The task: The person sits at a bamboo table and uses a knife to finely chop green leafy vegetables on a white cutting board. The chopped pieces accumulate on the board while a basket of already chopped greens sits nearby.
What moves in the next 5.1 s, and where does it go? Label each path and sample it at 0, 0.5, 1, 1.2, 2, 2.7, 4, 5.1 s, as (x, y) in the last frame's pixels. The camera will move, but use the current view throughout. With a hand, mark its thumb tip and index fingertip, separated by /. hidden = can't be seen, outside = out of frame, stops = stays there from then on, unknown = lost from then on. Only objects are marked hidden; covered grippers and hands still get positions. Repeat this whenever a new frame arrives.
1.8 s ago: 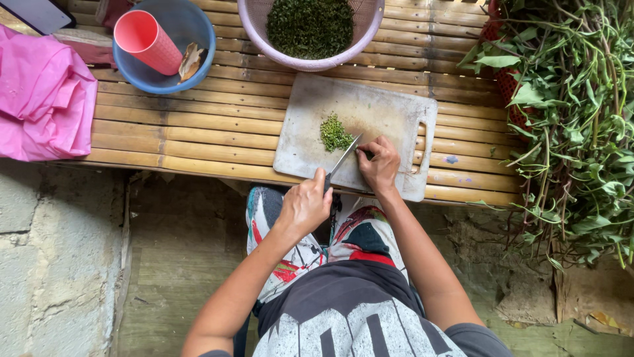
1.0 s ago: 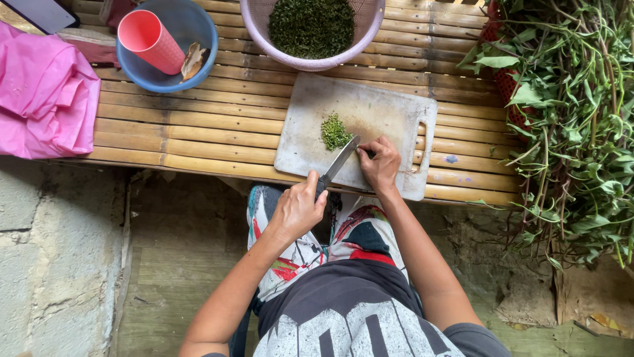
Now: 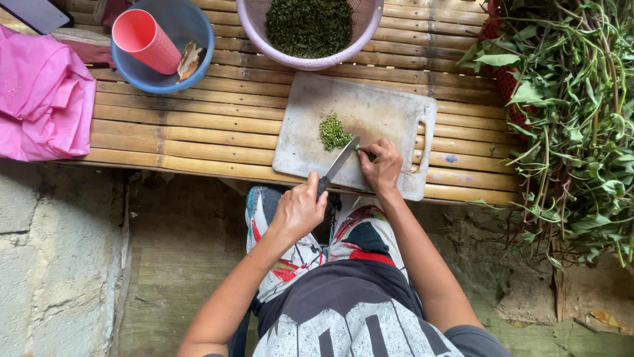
left hand: (325, 194)/(314, 181) (327, 194)/(317, 182) (326, 188)/(318, 176) (326, 191)/(316, 180) (337, 187)/(327, 172) (330, 195)/(319, 181) (335, 193)/(326, 178) (339, 193)/(330, 176)

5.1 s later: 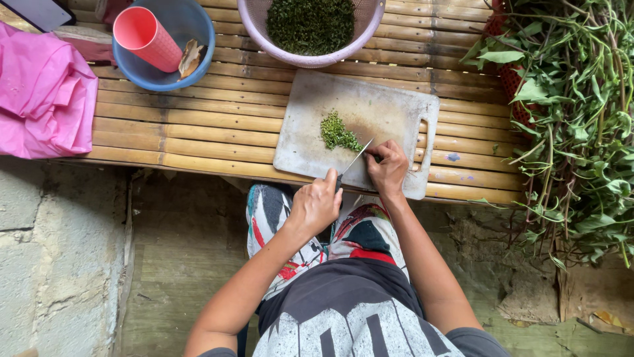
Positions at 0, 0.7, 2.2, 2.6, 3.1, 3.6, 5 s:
left hand: (340, 191)/(331, 174) (334, 192)/(322, 181) (343, 191)/(333, 177) (330, 194)/(320, 183) (335, 200)/(325, 183) stops

